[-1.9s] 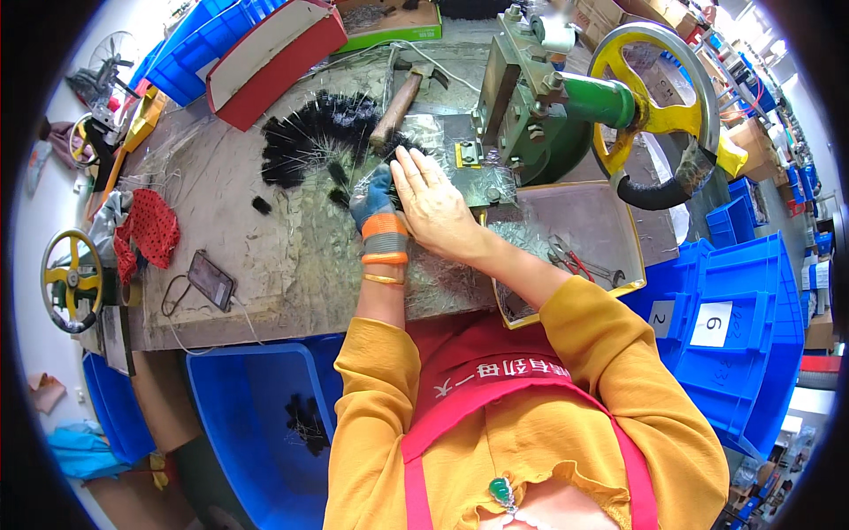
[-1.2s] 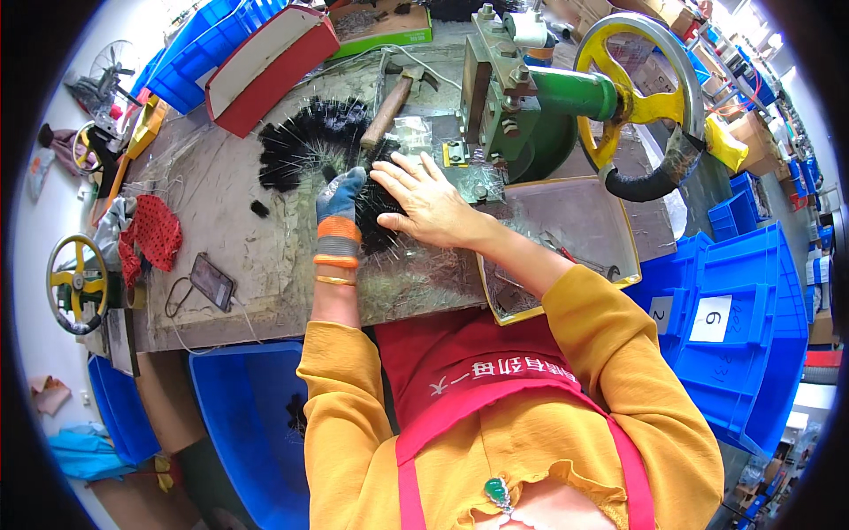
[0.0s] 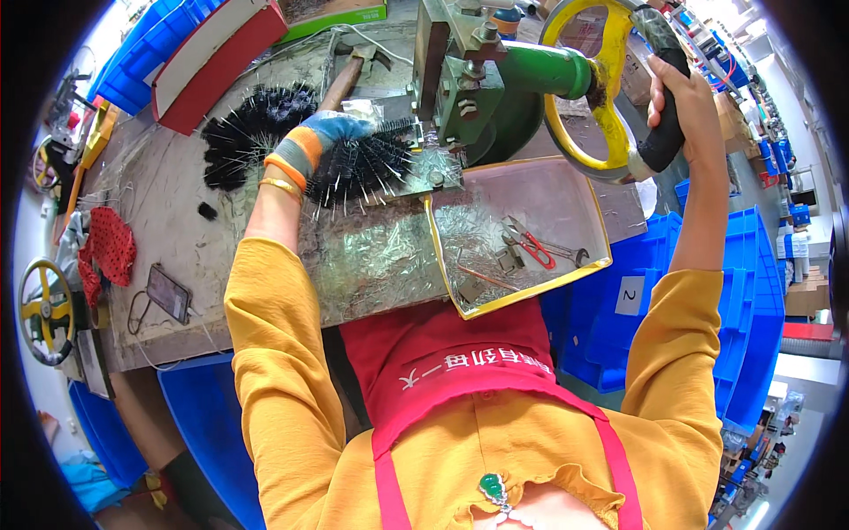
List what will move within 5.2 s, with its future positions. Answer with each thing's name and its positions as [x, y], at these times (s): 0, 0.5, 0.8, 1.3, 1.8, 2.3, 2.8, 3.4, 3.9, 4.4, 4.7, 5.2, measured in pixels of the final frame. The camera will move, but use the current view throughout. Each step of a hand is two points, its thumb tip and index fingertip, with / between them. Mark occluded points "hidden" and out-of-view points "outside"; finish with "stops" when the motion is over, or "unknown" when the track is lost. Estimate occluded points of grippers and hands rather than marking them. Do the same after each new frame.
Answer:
bundle of black wire-stem brushes: [358, 159] [359, 155] [370, 156] [370, 154] [374, 156] [373, 155] [372, 152] [376, 162] [382, 154] [379, 151] [386, 143] [378, 143]
left hand: [365, 125]/[366, 120] [373, 123]/[377, 115] [367, 119]/[375, 107] [366, 120]/[369, 111] [378, 126]/[379, 111] [369, 123]/[366, 106] [350, 125]/[348, 115] [380, 134]/[378, 127] [377, 116]/[366, 110] [374, 110]/[353, 108] [379, 104]/[355, 108] [367, 102]/[357, 98]
right hand: [649, 61]/[658, 93] [634, 137]/[635, 139] [630, 136]/[634, 135] [654, 85]/[652, 102] [642, 121]/[642, 126] [648, 96]/[646, 103] [651, 105]/[647, 120] [637, 131]/[639, 134] [653, 69]/[657, 87] [644, 114]/[642, 118] [654, 72]/[654, 82] [639, 121]/[642, 123]

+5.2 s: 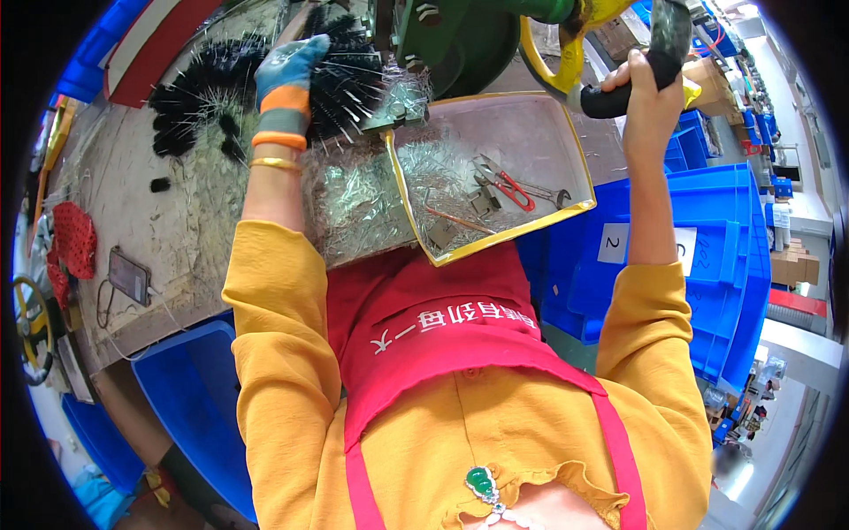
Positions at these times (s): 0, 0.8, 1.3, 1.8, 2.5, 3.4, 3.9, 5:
bundle of black wire-stem brushes: [336, 82] [339, 84] [336, 90] [337, 83] [337, 79] [337, 72] [332, 72] [320, 66]
left hand: [323, 39]/[313, 37] [331, 44]/[311, 40] [333, 66]/[331, 50] [325, 61]/[317, 49] [323, 60]/[306, 40] [328, 43]/[290, 48] [315, 45]/[282, 52] [315, 54]/[275, 56]
right hand: [631, 57]/[634, 60] [619, 74]/[628, 76] [621, 73]/[627, 74] [653, 11]/[653, 29] [649, 30]/[646, 40] [654, 29]/[650, 38] [612, 72]/[618, 73] [633, 43]/[629, 49]

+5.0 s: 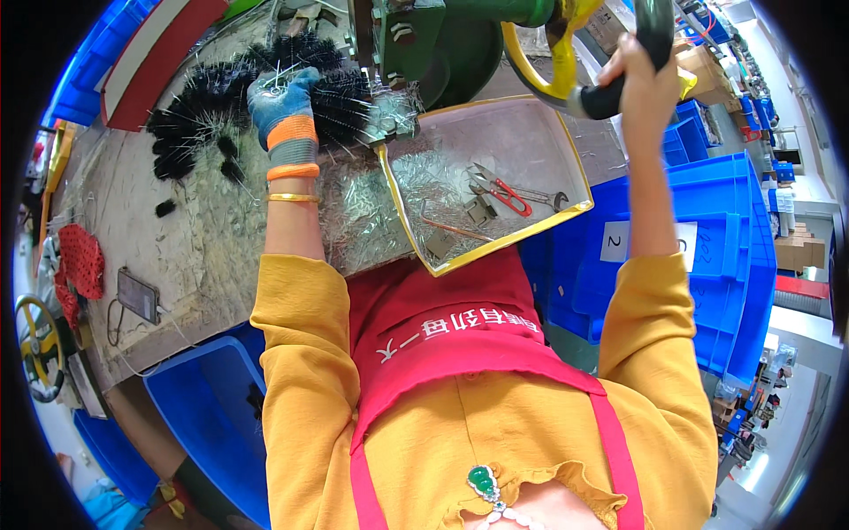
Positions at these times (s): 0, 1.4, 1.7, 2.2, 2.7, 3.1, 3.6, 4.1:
left hand: [312, 71]/[274, 74] [331, 81]/[281, 71] [324, 82]/[298, 64] [326, 82]/[292, 75] [337, 71]/[286, 74] [335, 66]/[288, 68] [330, 66]/[291, 70] [322, 63]/[288, 64]
right hand: [624, 42]/[621, 48] [617, 62]/[624, 62] [634, 41]/[630, 50] [630, 23]/[627, 36] [632, 18]/[630, 30] [601, 82]/[609, 81] [637, 16]/[636, 28] [623, 57]/[627, 56]

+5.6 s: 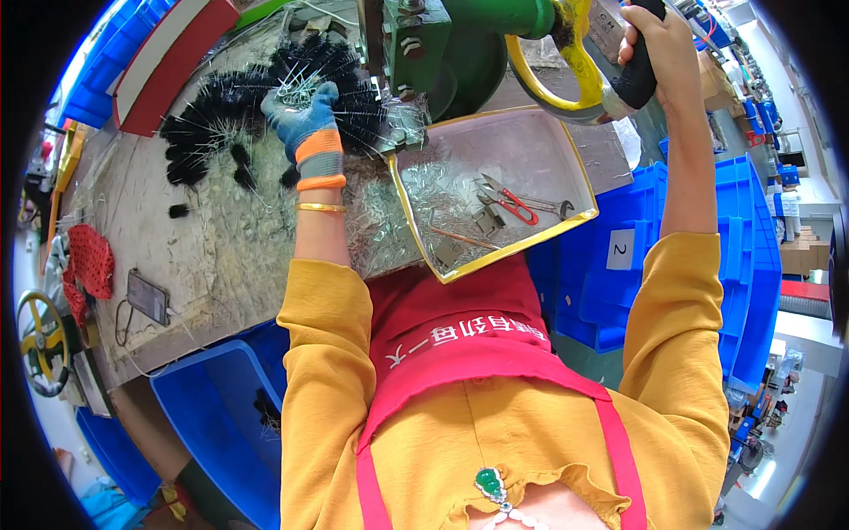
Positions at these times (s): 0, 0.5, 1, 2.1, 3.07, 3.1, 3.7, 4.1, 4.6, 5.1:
bundle of black wire-stem brushes: [318, 82] [307, 83] [299, 82] [298, 82] [292, 83] [292, 83] [284, 76] [282, 75] [281, 85] [284, 76]
left hand: [329, 87]/[279, 86] [312, 78]/[264, 87] [312, 74]/[262, 83] [318, 74]/[267, 87] [319, 83]/[269, 101] [317, 85]/[266, 104] [300, 73]/[261, 91] [304, 74]/[265, 94] [304, 87]/[260, 102] [306, 75]/[266, 98]
right hand: [630, 10]/[629, 24] [617, 56]/[619, 54] [592, 83]/[599, 78] [600, 83]/[611, 79] [613, 26]/[613, 33] [609, 29]/[608, 35] [623, 51]/[623, 50] [595, 81]/[605, 80] [598, 77]/[607, 76] [623, 45]/[622, 49]

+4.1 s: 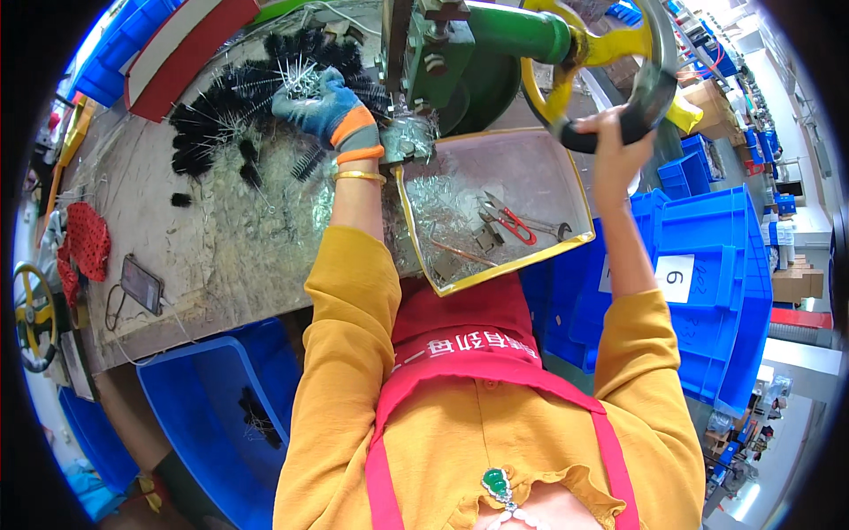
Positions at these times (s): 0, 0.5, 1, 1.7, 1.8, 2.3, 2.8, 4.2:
bundle of black wire-stem brushes: [304, 74] [302, 85] [305, 77] [308, 76] [302, 70] [304, 70] [305, 78] [136, 191]
left hand: [325, 77]/[285, 91] [324, 89]/[279, 99] [327, 77]/[285, 95] [329, 76]/[293, 86] [330, 75]/[288, 86] [321, 75]/[285, 92] [324, 89]/[288, 94] [166, 173]/[132, 206]
right hand: [606, 111]/[615, 110] [608, 107]/[617, 106] [635, 79]/[634, 82] [621, 101]/[629, 100] [625, 93]/[632, 93] [635, 66]/[635, 71] [613, 107]/[625, 106] [537, 145]/[564, 120]

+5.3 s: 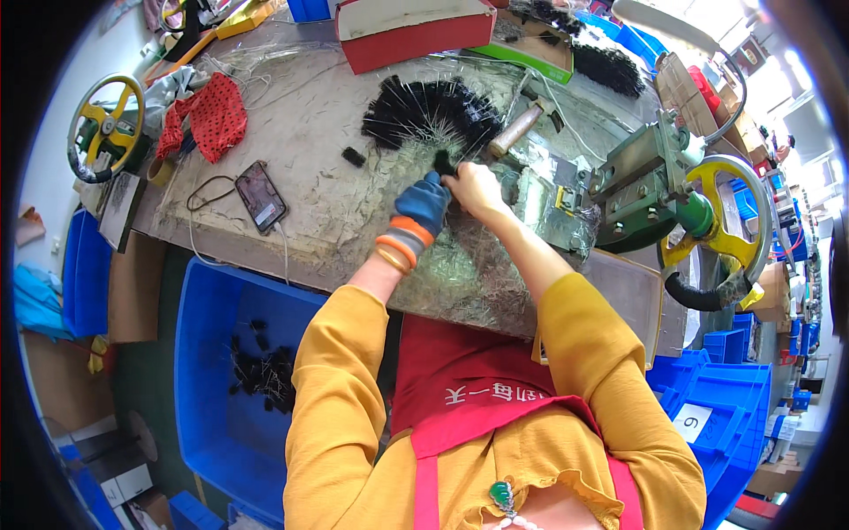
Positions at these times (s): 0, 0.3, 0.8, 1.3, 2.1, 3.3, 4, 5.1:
bundle of black wire-stem brushes: hidden hidden hidden [387, 111] [364, 128] [422, 212] [414, 218] [381, 181]
pair of small black wire-stem brushes: [444, 166] [440, 164] [427, 187] hidden hidden hidden hidden hidden
left hand: [437, 195]/[440, 194] [436, 215]/[440, 212] [430, 228]/[452, 208] [374, 139]/[373, 131] [387, 153]/[392, 148] [444, 202]/[445, 185] [417, 170]/[419, 148] [373, 152]/[360, 140]
right hand: [444, 177]/[461, 183] [433, 182]/[450, 189] [449, 207]/[443, 204] [431, 130]/[440, 137] [435, 139]/[423, 131] [425, 238]/[446, 183] [393, 172]/[402, 122] [440, 241]/[444, 230]

